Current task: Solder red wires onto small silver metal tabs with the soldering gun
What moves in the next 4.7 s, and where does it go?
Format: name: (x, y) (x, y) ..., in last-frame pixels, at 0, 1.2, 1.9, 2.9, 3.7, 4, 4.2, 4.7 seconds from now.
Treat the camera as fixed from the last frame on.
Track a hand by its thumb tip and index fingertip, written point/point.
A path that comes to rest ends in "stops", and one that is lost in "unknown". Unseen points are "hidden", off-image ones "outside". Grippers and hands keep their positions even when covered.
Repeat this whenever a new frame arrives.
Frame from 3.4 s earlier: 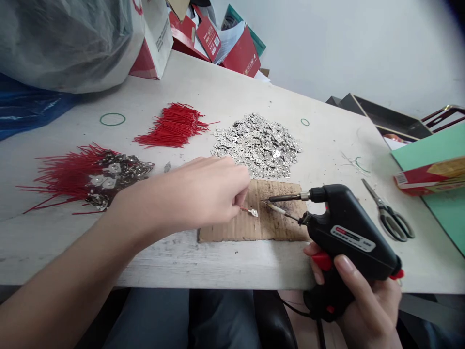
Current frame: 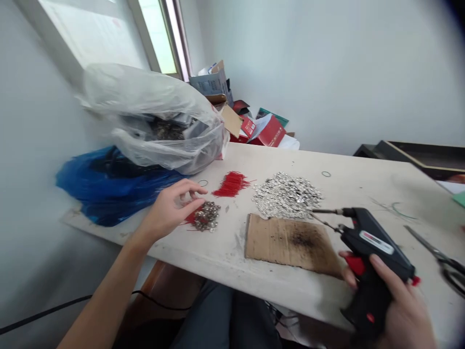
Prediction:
black soldering gun: (372, 256) (355, 181) (351, 183) stops
small silver metal tab: hidden hidden hidden hidden hidden (299, 203) (300, 223) (296, 239)
left hand: (208, 199)/(209, 195) (286, 204)/(290, 207) (290, 201)/(290, 205) (289, 196)/(294, 202) (293, 199)/(295, 205) (296, 203)/(298, 207) (297, 221)/(299, 225) (292, 234)/(299, 238)
right hand: (366, 249)/(355, 244) (355, 177)/(345, 173) (353, 178)/(342, 175) (351, 179)/(342, 176) stops

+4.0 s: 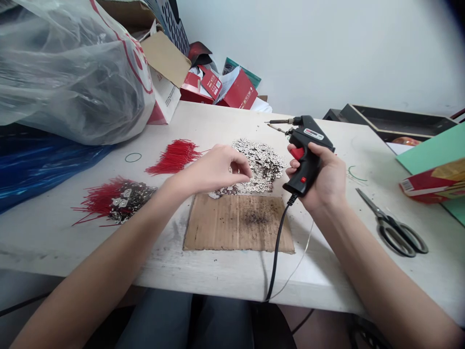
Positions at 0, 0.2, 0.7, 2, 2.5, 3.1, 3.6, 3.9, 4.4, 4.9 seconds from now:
small silver metal tab: (251, 178) (248, 204) (244, 223) (247, 224) (248, 223) (248, 223) (247, 223) (246, 222) (240, 224) (242, 223)
left hand: (247, 178)/(249, 182) (245, 202)/(248, 206) (239, 218)/(247, 221) (241, 222)/(243, 226) (244, 222)/(247, 229) (243, 222)/(249, 227) (242, 222)/(247, 226) (240, 222)/(244, 225) (235, 222)/(236, 226) (239, 223)/(239, 223)

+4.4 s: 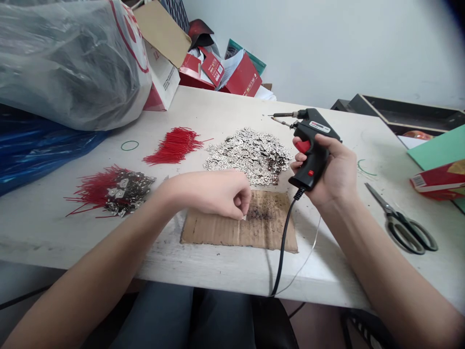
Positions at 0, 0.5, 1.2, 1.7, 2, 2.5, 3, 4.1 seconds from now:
scorched cardboard piece: (239, 220) (239, 220) (239, 220) (239, 220) (239, 220) (240, 218) (249, 216) (249, 216)
left hand: (239, 216)/(240, 220) (243, 216)/(244, 217) (237, 215)/(240, 219) (232, 213)/(234, 218) (231, 214)/(233, 216) (231, 233)/(235, 213) (241, 227)/(244, 215) (242, 210)/(246, 213)

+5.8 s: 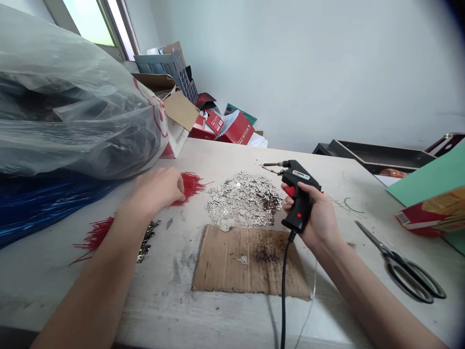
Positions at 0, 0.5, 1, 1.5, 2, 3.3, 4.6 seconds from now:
black soldering gun: (299, 189) (301, 184) (307, 182) (349, 296) (317, 309) (314, 304) (328, 308)
short red wire: hidden hidden hidden (222, 263) (227, 263) (221, 259) (236, 257)
right hand: (297, 181)/(291, 181) (298, 182)/(290, 181) (305, 177)/(297, 176) (329, 302)/(321, 298) (304, 313)/(298, 308) (304, 311)/(298, 324) (316, 315)/(308, 314)

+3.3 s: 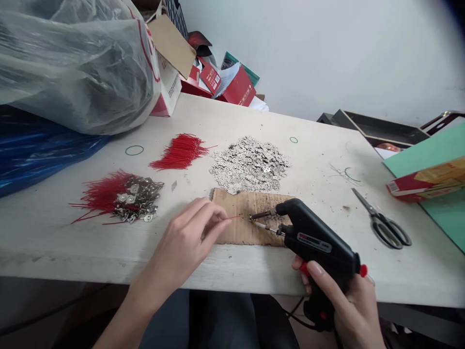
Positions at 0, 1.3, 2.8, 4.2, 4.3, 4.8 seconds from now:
black soldering gun: (317, 250) (329, 253) (320, 255) stops
short red wire: (232, 217) (245, 216) (240, 213) (238, 209) (237, 209) (239, 213)
left hand: (226, 221)/(225, 223) (239, 215)/(242, 217) (232, 214)/(235, 217) (229, 208)/(233, 212) (229, 209)/(233, 212) (230, 212)/(234, 216)
right hand: (309, 256)/(299, 265) (320, 258)/(309, 258) (312, 261)/(301, 262) (311, 261)/(304, 267) (312, 262)/(305, 271) (311, 263)/(305, 262)

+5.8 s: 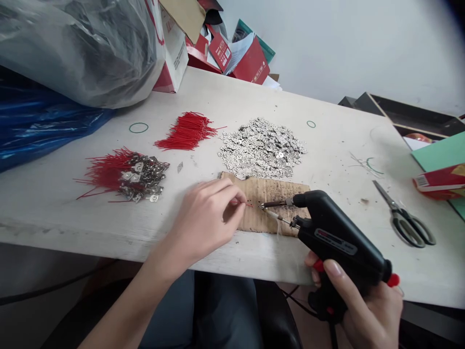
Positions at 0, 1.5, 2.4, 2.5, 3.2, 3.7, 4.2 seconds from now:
right hand: (324, 254)/(317, 261) (323, 253)/(318, 254) (324, 254)/(319, 251) (324, 254)/(318, 252) (324, 253)/(318, 251) (323, 253)/(319, 252) (326, 254)/(323, 251)

